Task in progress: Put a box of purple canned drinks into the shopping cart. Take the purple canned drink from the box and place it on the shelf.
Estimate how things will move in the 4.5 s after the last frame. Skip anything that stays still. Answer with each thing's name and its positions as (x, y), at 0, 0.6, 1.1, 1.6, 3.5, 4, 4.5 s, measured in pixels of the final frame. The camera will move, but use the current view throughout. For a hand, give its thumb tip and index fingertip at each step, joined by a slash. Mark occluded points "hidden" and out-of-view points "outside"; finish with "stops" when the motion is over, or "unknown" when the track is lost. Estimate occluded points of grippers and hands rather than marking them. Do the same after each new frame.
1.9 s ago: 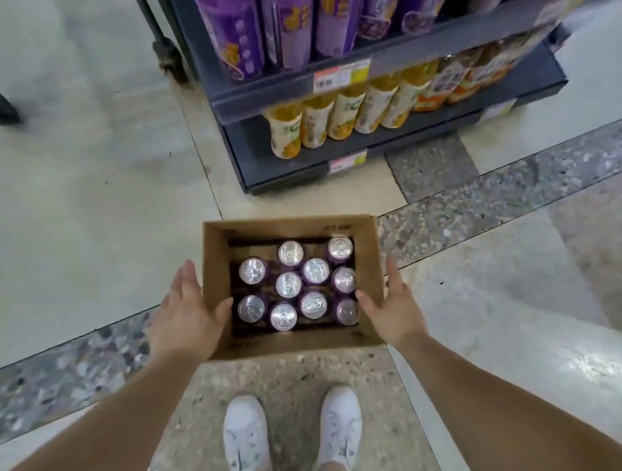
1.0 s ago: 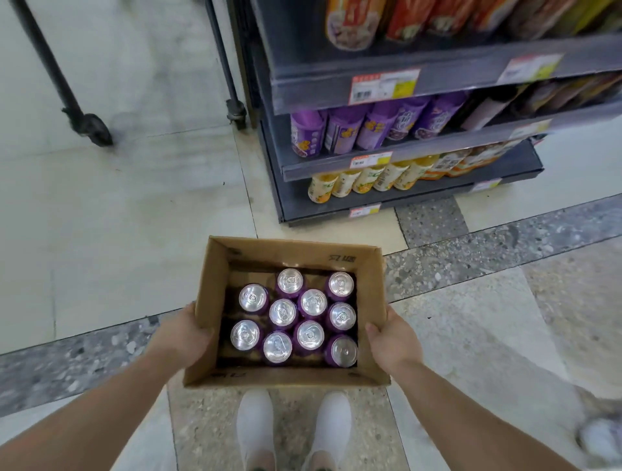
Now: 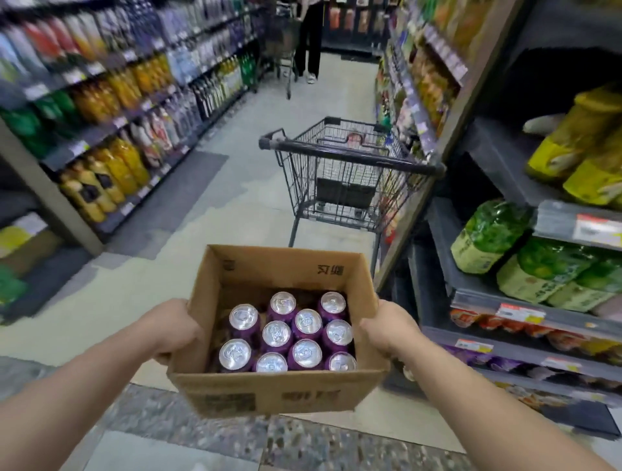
open cardboard box of cans: (280, 330) (156, 188) (146, 100) (226, 53) (352, 151) (353, 144) (355, 137)
purple drink can: (244, 321) (133, 184) (128, 95) (215, 43) (358, 147) (360, 139) (359, 155)
purple drink can: (283, 306) (164, 176) (152, 88) (232, 43) (363, 155) (362, 148) (363, 162)
purple drink can: (276, 337) (155, 194) (146, 102) (222, 53) (352, 154) (353, 146) (353, 155)
purple drink can: (307, 324) (181, 189) (166, 98) (237, 53) (354, 164) (354, 156) (355, 165)
left hand: (196, 335)/(200, 328) (89, 178)/(92, 177) (92, 83)/(89, 83) (194, 37)/(196, 34) (354, 141)/(355, 143) (353, 137)/(364, 135) (353, 159)/(365, 156)
right hand: (358, 317)/(359, 318) (230, 192)/(229, 193) (208, 99)/(209, 101) (266, 59)/(267, 64) (347, 169)/(350, 176) (346, 162)/(355, 168) (356, 160)/(365, 169)

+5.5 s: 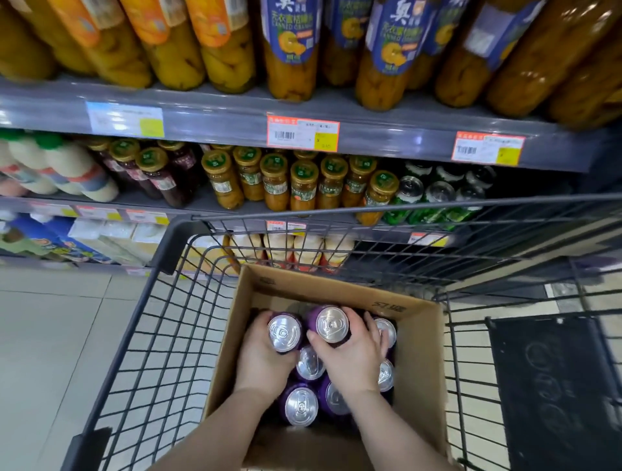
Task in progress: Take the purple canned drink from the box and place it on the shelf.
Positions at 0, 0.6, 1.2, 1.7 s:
purple drink can: (284, 334) outside hidden hidden
left hand: (302, 354)/(282, 314) outside/(66, 366) unknown

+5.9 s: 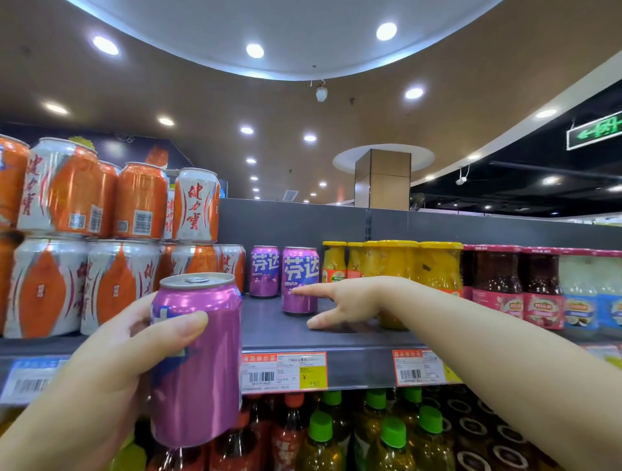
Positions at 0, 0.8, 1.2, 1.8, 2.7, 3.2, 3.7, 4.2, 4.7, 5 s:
purple drink can: hidden hidden (234, 290) (261, 285) (275, 288) (275, 281) (261, 276) stops
right hand: (305, 323)/(293, 287) (282, 309)/(290, 287) (278, 278)/(260, 253) (268, 294)/(266, 257) (269, 302)/(277, 274) (278, 302)/(292, 306) (261, 312)/(265, 296) (245, 304)/(261, 291) (249, 303)/(260, 286) (276, 327)/(261, 275)

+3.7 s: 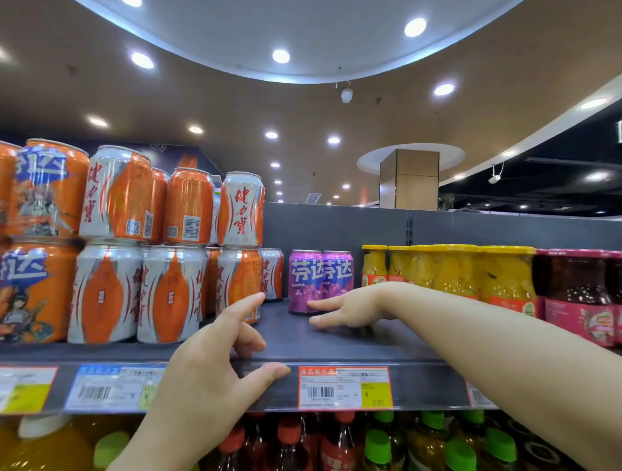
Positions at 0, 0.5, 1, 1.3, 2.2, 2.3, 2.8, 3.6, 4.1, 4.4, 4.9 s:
left hand: (285, 382)/(278, 303) (286, 377)/(279, 302) (285, 376)/(268, 295) (284, 373)/(269, 297) outside outside unknown
right hand: (309, 319)/(309, 302) (290, 311)/(303, 296) (297, 310)/(303, 292) (342, 340)/(317, 282) outside unknown

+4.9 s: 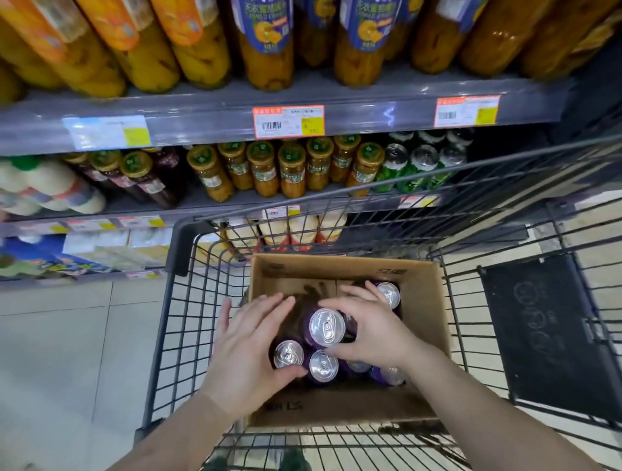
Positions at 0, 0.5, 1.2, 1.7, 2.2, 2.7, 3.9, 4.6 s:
purple drink can: (325, 328) (298, 330) (253, 312) (219, 327) hidden hidden hidden hidden
purple drink can: (356, 320) (356, 320) (353, 318) (358, 306) hidden hidden hidden hidden
left hand: (307, 378)/(292, 298) (327, 378)/(307, 288) (285, 361)/(260, 278) (284, 399)/(244, 258) unknown
right hand: (325, 349)/(316, 301) (342, 359)/(331, 277) (339, 328)/(361, 302) (351, 335)/(363, 288) unknown

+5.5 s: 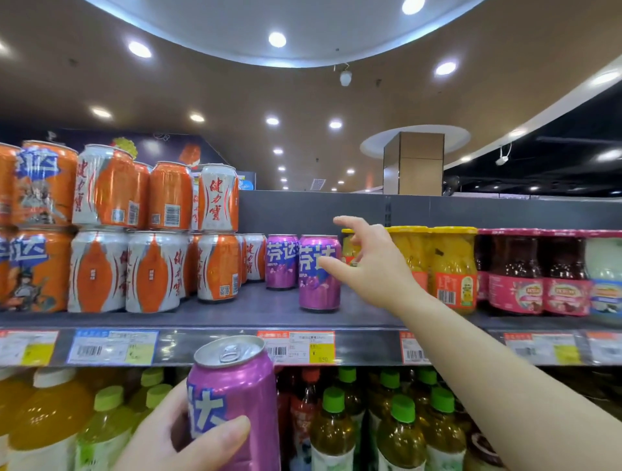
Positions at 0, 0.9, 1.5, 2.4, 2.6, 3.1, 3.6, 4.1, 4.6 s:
purple drink can: hidden hidden hidden hidden hidden (224, 373) (266, 258) (278, 269) (280, 267)
purple drink can: (320, 273) hidden hidden hidden hidden (345, 248) stops

